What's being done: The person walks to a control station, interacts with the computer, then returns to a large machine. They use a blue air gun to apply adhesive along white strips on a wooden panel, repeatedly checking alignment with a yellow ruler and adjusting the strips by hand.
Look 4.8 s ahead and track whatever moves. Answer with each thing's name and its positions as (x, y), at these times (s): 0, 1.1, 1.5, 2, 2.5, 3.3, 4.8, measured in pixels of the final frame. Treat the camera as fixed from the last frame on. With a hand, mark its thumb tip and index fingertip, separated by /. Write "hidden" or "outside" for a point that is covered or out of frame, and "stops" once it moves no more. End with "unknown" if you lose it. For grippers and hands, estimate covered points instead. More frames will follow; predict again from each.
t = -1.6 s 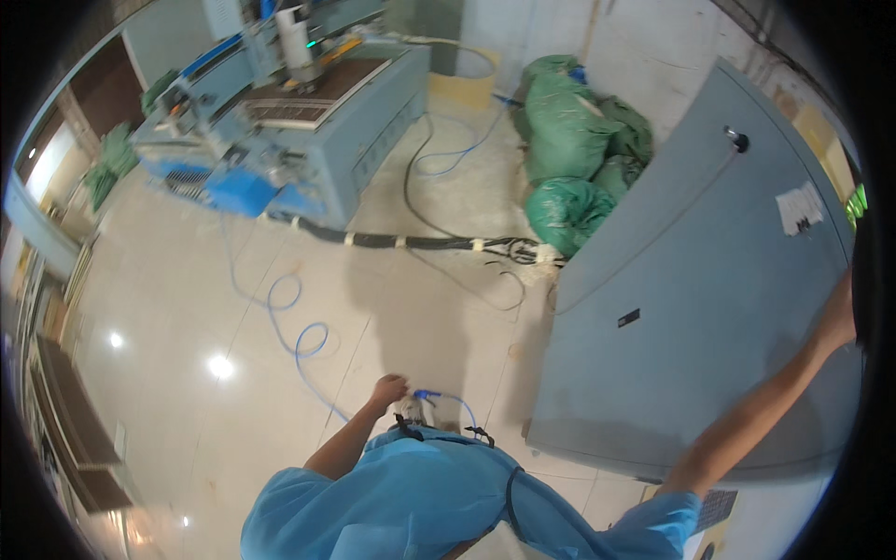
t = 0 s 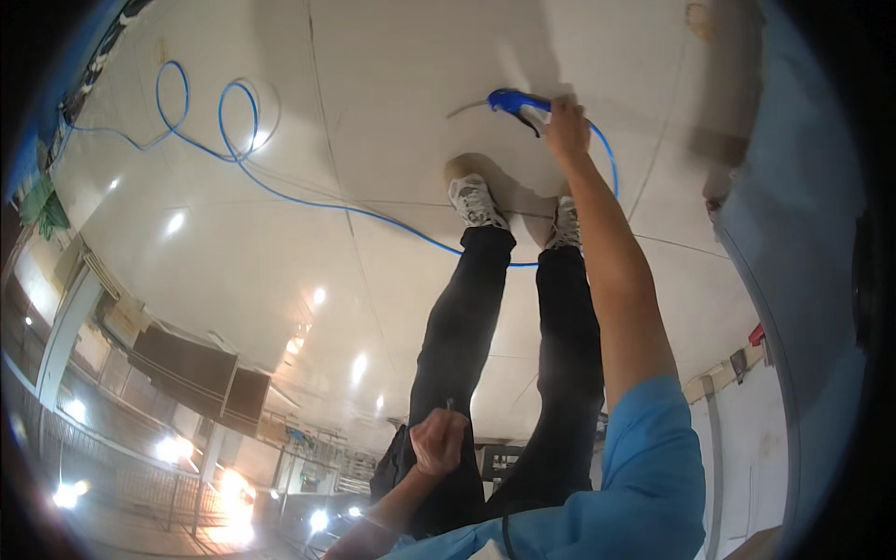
blue air gun with hose: (515, 102) (408, 137) outside (144, 66) hidden hidden hidden
thin yellow ruler strip: (449, 406) (374, 401) (184, 358) hidden hidden hidden hidden
left hand: (455, 414)/(461, 418) (468, 406)/(480, 375) (249, 456)/(188, 330) unknown
right hand: (547, 125)/(551, 111) (421, 304)/(439, 270) (111, 157)/(235, 89) unknown

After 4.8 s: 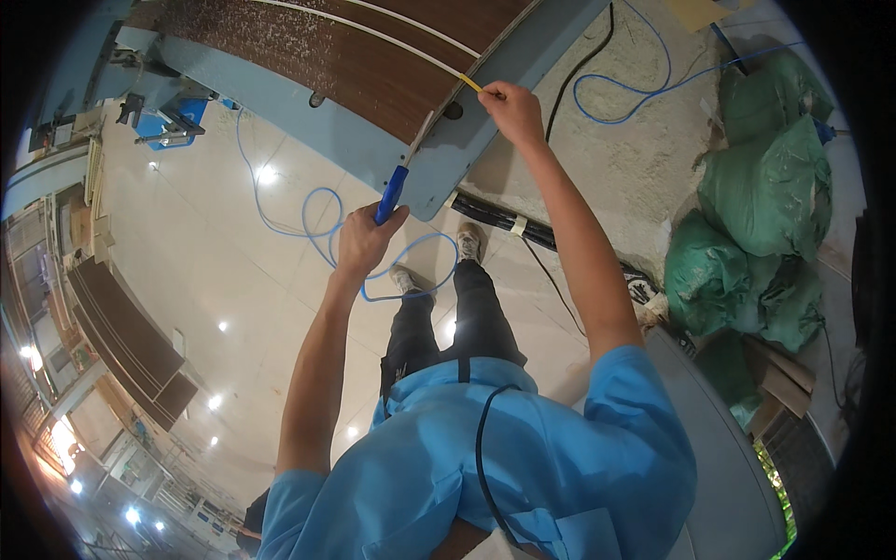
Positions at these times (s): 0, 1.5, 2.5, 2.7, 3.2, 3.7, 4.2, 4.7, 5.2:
blue air gun with hose: (393, 190) (421, 192) (408, 230) (412, 237) (411, 239) (415, 236) (423, 223) (363, 187) (344, 191)
thin yellow ruler strip: (472, 84) (443, 65) (480, 80) (485, 69) (477, 78) (468, 72) (455, 63) (440, 118) (422, 240)
left hand: (404, 210)/(391, 224) (430, 211)/(414, 217) (419, 245)/(407, 261) (422, 252)/(409, 265) (420, 255)/(409, 263) (424, 252)/(414, 254) (427, 240)/(418, 239) (394, 198)/(401, 199) (383, 200)/(391, 198)
right hand: (479, 95)/(483, 97) (460, 77)/(469, 85) (489, 85)/(492, 101) (489, 72)/(492, 91) (481, 80)/(490, 97) (471, 75)/(486, 91) (457, 66)/(481, 81) (459, 132)/(455, 140) (441, 273)/(432, 266)

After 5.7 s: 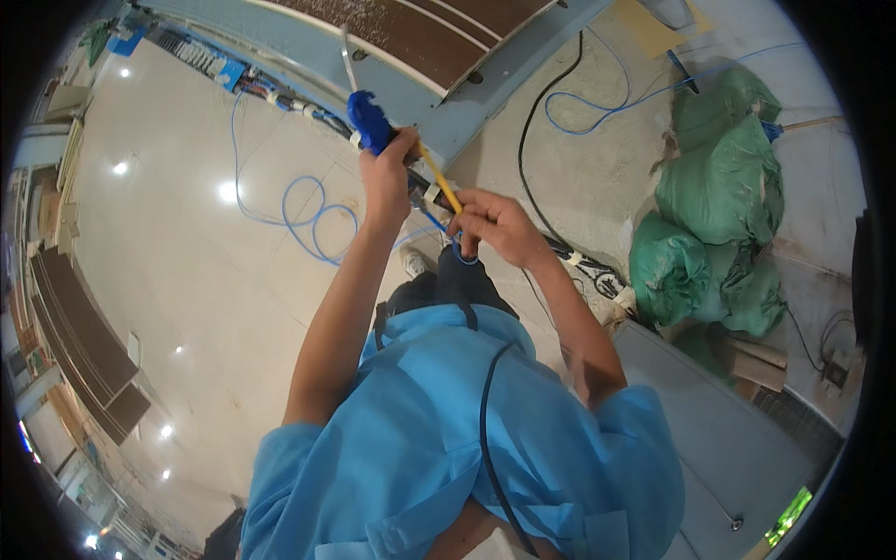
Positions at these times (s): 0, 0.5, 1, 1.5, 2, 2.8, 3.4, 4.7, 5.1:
blue air gun with hose: (368, 120) (380, 144) (449, 189) (448, 196) (448, 202) (452, 199) (471, 131) (481, 52) (472, 43)
thin yellow ruler strip: (440, 179) (465, 160) (512, 51) (497, 55) (492, 51) (491, 48) (484, 43) (475, 40) (491, 49)
left hand: (406, 132)/(409, 134) (413, 145)/(416, 148) (467, 192)/(457, 201) (464, 199)/(449, 218) (464, 204)/(450, 220) (466, 201)/(453, 214) (476, 141)/(462, 126) (466, 68)/(472, 36) (456, 61)/(465, 31)
right hand: (462, 220)/(447, 206) (479, 167)/(469, 153) (513, 55)/(505, 64) (501, 60)/(499, 68) (499, 56)/(499, 64) (499, 54)/(501, 62) (486, 45)/(497, 59) (494, 53)/(503, 66) (497, 46)/(509, 45)

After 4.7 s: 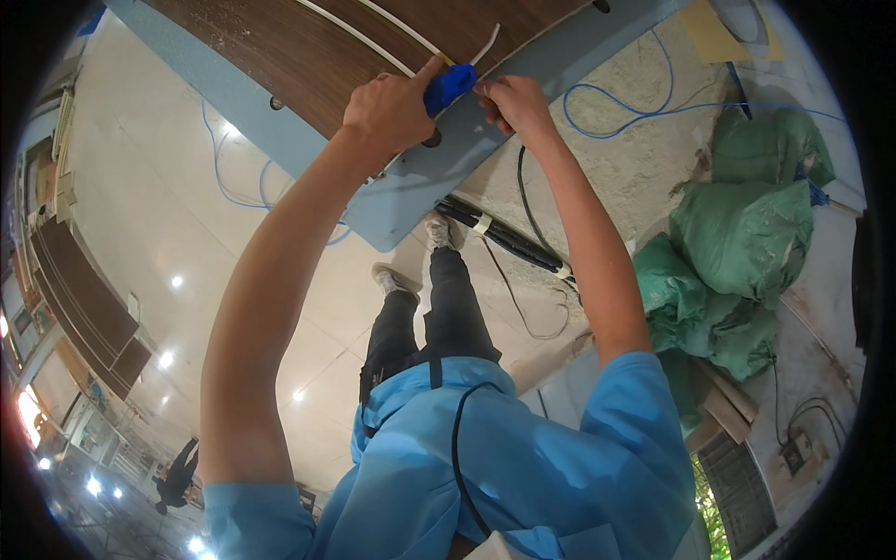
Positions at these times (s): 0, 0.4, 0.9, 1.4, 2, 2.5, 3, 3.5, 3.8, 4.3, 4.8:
blue air gun with hose: (449, 87) (439, 70) (396, 78) (455, 316) (445, 311) (446, 307) (458, 296) (457, 293) (465, 292) (466, 294) (466, 300)
thin yellow ruler strip: (447, 60) (470, 76) (490, 81) (502, 74) (516, 71) (511, 61) (476, 26) (469, 23) (459, 22) (446, 12) (463, 29)
left hand: (422, 117)/(441, 58) (408, 105)/(431, 48) (398, 132)/(393, 78) (454, 342)/(456, 300) (446, 338)/(447, 297) (448, 333)/(448, 294) (458, 323)/(458, 286) (459, 316)/(458, 285) (466, 316)/(464, 285) (467, 317)/(467, 287) (467, 323)/(469, 295)
right hand: (473, 85)/(485, 104) (479, 74)/(501, 70) (490, 69)/(452, 47) (497, 62)/(453, 34) (511, 61)/(472, 35) (505, 55)/(472, 28) (460, 16)/outside (464, 19)/(438, 4) (463, 24)/(432, 2) (458, 23)/outside (483, 49)/(440, 10)

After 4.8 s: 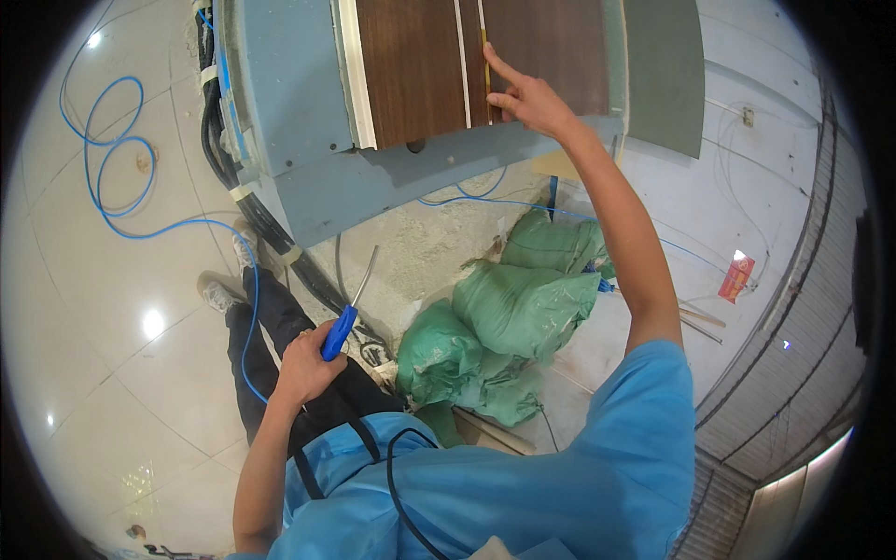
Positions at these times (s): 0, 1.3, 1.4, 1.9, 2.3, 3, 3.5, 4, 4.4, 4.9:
blue air gun with hose: (339, 330) (346, 329) (345, 329) (334, 328) (335, 327) (339, 325) (342, 323) (310, 343) (265, 341) (316, 306)
thin yellow ruler strip: (487, 76) (493, 86) (493, 85) (494, 94) (495, 94) (498, 96) (498, 97) (487, 95) (417, 225) (303, 328)
left hand: (342, 358)/(338, 326) (346, 358)/(343, 325) (346, 357)/(343, 325) (335, 353)/(329, 323) (335, 351)/(331, 320) (340, 348)/(337, 321) (340, 348)/(338, 319) (317, 369)/(313, 332) (292, 361)/(285, 322) (320, 305)/(331, 283)
right hand: (487, 100)/(485, 49) (493, 118)/(489, 92) (492, 117)/(489, 92) (493, 103)/(496, 67) (494, 105)/(494, 60) (496, 104)/(495, 64) (500, 109)/(495, 62) (485, 119)/(495, 87) (411, 244)/(402, 240) (302, 346)/(300, 346)

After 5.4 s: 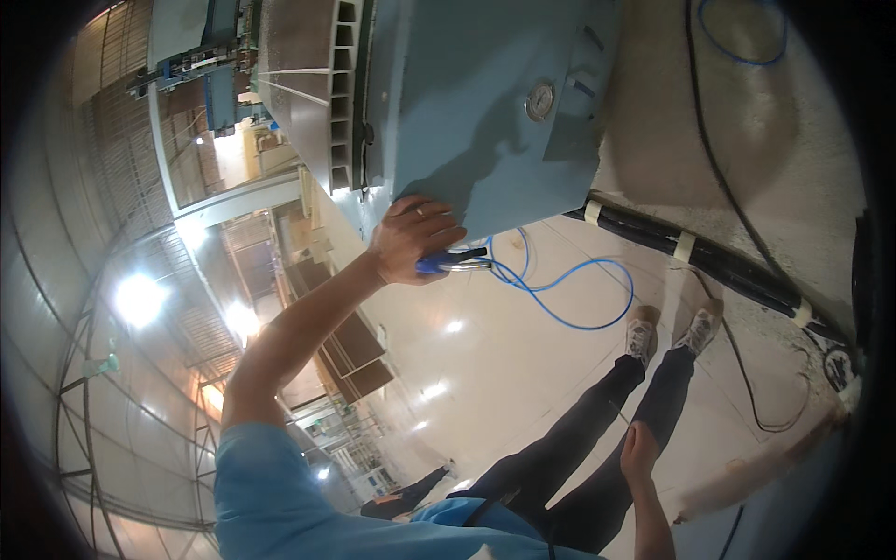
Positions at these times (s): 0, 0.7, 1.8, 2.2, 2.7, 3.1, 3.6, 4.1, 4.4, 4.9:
blue air gun with hose: (438, 263) (421, 256) (412, 266) (415, 265) (414, 267) (401, 267) (402, 270) (399, 268) (397, 267) (405, 268)
thin yellow ruler strip: (623, 417) (607, 424) (597, 423) stops
left hand: (449, 258)/(460, 235) (444, 254)/(451, 229) (435, 262)/(450, 230) (437, 260)/(452, 231) (437, 260)/(451, 235) (431, 258)/(446, 233) (433, 259)/(445, 237) (424, 259)/(444, 236) stops
right hand: (632, 429)/(633, 427) (612, 439)/(612, 434) (605, 435)/(604, 435) stops

